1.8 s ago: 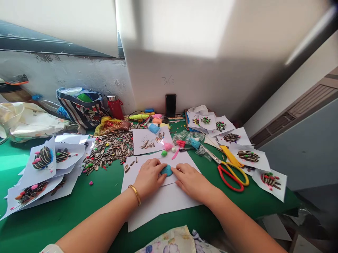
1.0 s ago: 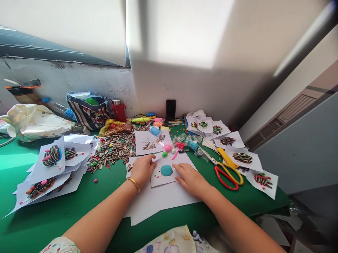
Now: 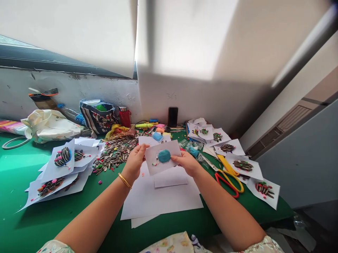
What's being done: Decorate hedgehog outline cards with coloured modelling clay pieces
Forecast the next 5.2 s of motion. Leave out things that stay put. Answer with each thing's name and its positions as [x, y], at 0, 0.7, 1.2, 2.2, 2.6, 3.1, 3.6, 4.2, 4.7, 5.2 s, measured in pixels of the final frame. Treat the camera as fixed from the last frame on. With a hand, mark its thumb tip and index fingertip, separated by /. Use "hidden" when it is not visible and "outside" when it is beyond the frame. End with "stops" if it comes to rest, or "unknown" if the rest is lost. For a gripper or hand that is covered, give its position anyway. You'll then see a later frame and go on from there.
left hand: [146, 144]/[150, 147] [152, 153]/[157, 151] [151, 154]/[158, 151] [156, 156]/[162, 158] [159, 157]/[165, 159] [157, 156]/[163, 158] [157, 156]/[163, 157] [164, 162]/[164, 156] [163, 161]/[159, 153] [160, 159]/[157, 151]
right hand: [170, 157]/[168, 155] [172, 155]/[172, 146] [166, 164]/[163, 153] [177, 153]/[171, 151] [171, 157]/[168, 153] [171, 159]/[167, 153] [170, 158]/[167, 155] [166, 159]/[162, 156] stops

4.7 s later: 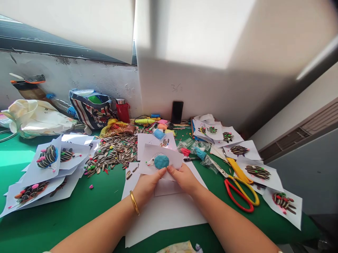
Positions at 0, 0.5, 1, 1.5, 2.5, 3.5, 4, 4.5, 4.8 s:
white hedgehog card with blue clay: [162, 162] [162, 161] [162, 160] [162, 160] [163, 160] [168, 166] [168, 167] [169, 170] [170, 171]
left hand: [165, 167]/[160, 156] [162, 165]/[158, 153] [162, 164]/[158, 152] [160, 163]/[157, 153] [159, 162]/[157, 152] [170, 172]/[168, 164] [172, 172]/[168, 163] [170, 175]/[168, 165] [172, 177]/[171, 166]
right hand: [168, 166]/[162, 162] [169, 165]/[163, 161] [169, 165]/[164, 159] [169, 165]/[164, 158] [169, 164]/[165, 156] [170, 169]/[169, 164] [170, 174]/[168, 162] [171, 170]/[168, 169] [171, 173]/[167, 168]

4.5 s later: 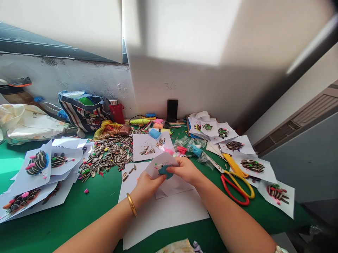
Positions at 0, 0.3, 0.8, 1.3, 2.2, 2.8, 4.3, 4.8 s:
left hand: [166, 174]/[164, 165] [168, 176]/[167, 166] [168, 175]/[167, 167] [165, 170]/[166, 167] [164, 169]/[163, 166] [163, 168]/[163, 165] [164, 169]/[162, 163] [160, 164]/[161, 163]

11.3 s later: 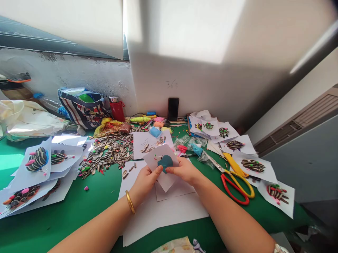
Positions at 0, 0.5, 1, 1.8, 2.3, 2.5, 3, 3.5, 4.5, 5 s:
left hand: [164, 166]/[166, 165] [165, 168]/[166, 172] [166, 172]/[168, 172] [167, 172]/[169, 165] [166, 173]/[165, 175] [163, 168]/[168, 167] [167, 172]/[172, 169] [169, 173]/[173, 171] [167, 172]/[171, 171] [165, 169]/[169, 169]
right hand: [165, 170]/[163, 165] [165, 170]/[163, 164] [167, 163]/[165, 153] [165, 165]/[170, 145] [165, 166]/[169, 146] [165, 167]/[168, 146] [165, 165]/[169, 146] [165, 165]/[169, 146] [165, 163]/[171, 144] [167, 162]/[174, 142]

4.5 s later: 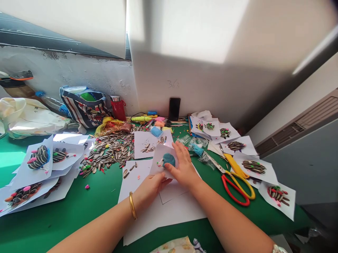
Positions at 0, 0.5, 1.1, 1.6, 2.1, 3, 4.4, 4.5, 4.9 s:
white hedgehog card with blue clay: [168, 162] [165, 160] [166, 160] [164, 157] [167, 159] [164, 158] [183, 149] [179, 153] [167, 174]
left hand: [168, 172]/[171, 171] [165, 168]/[170, 169] [166, 169]/[169, 171] [163, 167]/[167, 162] [163, 168]/[167, 158] [160, 166]/[164, 153] [162, 170]/[159, 165] [160, 172]/[158, 171] [149, 161]/[151, 162]
right hand: [166, 163]/[172, 144] [168, 162]/[175, 142] [167, 163]/[174, 142] [167, 162]/[177, 141] [168, 162]/[182, 139] [173, 157]/[187, 137] [189, 145]/[185, 142] [185, 149]/[181, 146] [171, 167]/[170, 161]

